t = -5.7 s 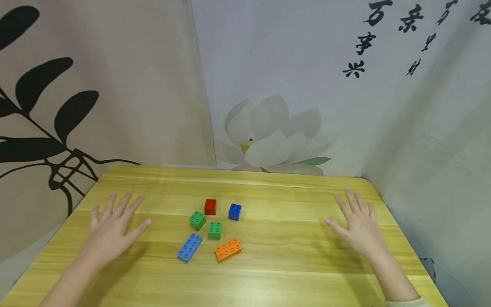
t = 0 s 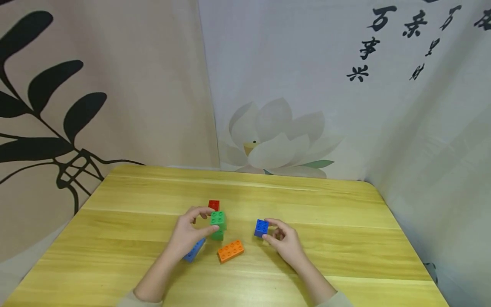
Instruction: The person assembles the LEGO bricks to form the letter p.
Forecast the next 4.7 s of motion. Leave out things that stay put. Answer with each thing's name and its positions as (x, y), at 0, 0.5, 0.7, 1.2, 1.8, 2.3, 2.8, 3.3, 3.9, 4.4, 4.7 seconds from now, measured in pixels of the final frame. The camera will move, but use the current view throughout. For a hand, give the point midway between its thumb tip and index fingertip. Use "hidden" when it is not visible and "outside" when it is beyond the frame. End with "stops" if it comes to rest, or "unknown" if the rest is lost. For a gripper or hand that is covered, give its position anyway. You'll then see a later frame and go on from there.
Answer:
dark blue square brick: (262, 229) (268, 241) (271, 245) (274, 249) (274, 253) (274, 254) (273, 257) stops
green square brick: (218, 220) (231, 228) (237, 231) (250, 234) (261, 241) (269, 243) (274, 245) stops
left hand: (212, 219) (226, 228) (232, 231) (244, 234) (256, 240) (263, 242) (268, 245) stops
right hand: (259, 228) (266, 241) (268, 244) (271, 249) (271, 252) stops

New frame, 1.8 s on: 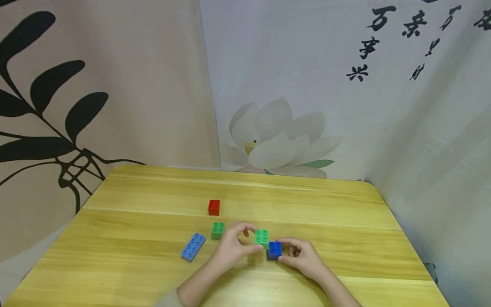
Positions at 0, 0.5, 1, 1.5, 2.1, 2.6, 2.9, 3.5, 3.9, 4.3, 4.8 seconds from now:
green square brick: (262, 239) (270, 241) (274, 243) stops
left hand: (257, 239) (264, 240) (269, 243) (271, 244) (272, 245) (272, 245) (271, 243) (261, 242) (248, 245) (234, 246) (213, 247)

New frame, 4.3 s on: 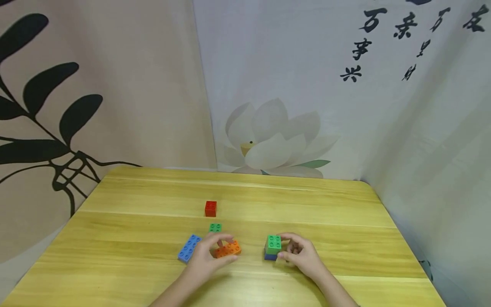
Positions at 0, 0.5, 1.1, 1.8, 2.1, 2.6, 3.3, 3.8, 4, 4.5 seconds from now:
light blue long brick: (189, 248) (189, 248) (189, 248) (189, 248) (190, 249) (190, 247) (190, 246) (200, 246) (207, 245) (226, 240)
left hand: (232, 247) (210, 248) (187, 247) (183, 252) (183, 254) (182, 254) (181, 251) (189, 251) (196, 250) (214, 244)

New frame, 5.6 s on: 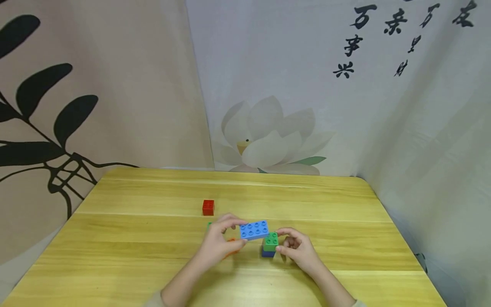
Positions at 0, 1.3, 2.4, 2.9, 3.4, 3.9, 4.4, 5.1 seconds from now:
light blue long brick: (255, 230) (276, 235) stops
left hand: (243, 233) (265, 235) stops

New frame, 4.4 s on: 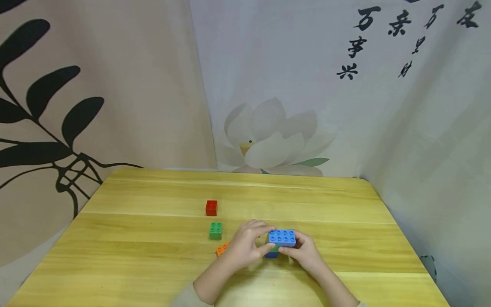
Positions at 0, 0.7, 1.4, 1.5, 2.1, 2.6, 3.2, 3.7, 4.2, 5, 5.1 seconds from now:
left hand: (272, 237) (271, 236) (264, 236) (262, 236) (243, 240) (222, 237) (210, 228) (210, 227) (211, 228) (211, 224) (213, 224)
right hand: (274, 243) (274, 242) (277, 240) (279, 239) (285, 237) stops

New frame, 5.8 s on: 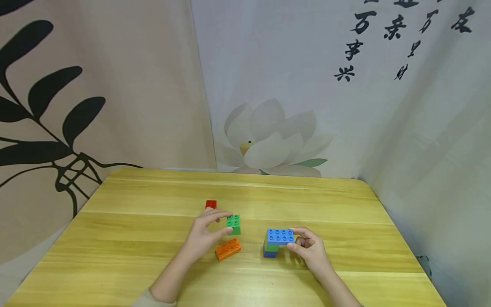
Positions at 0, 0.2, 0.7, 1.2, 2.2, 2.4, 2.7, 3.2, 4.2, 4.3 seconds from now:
green square brick: (233, 224) (240, 224) (256, 225) (272, 227) (276, 229) stops
left hand: (228, 221) (235, 222) (252, 223) (267, 224) (271, 227) (271, 228) (273, 229) (272, 229) (234, 212) (229, 210)

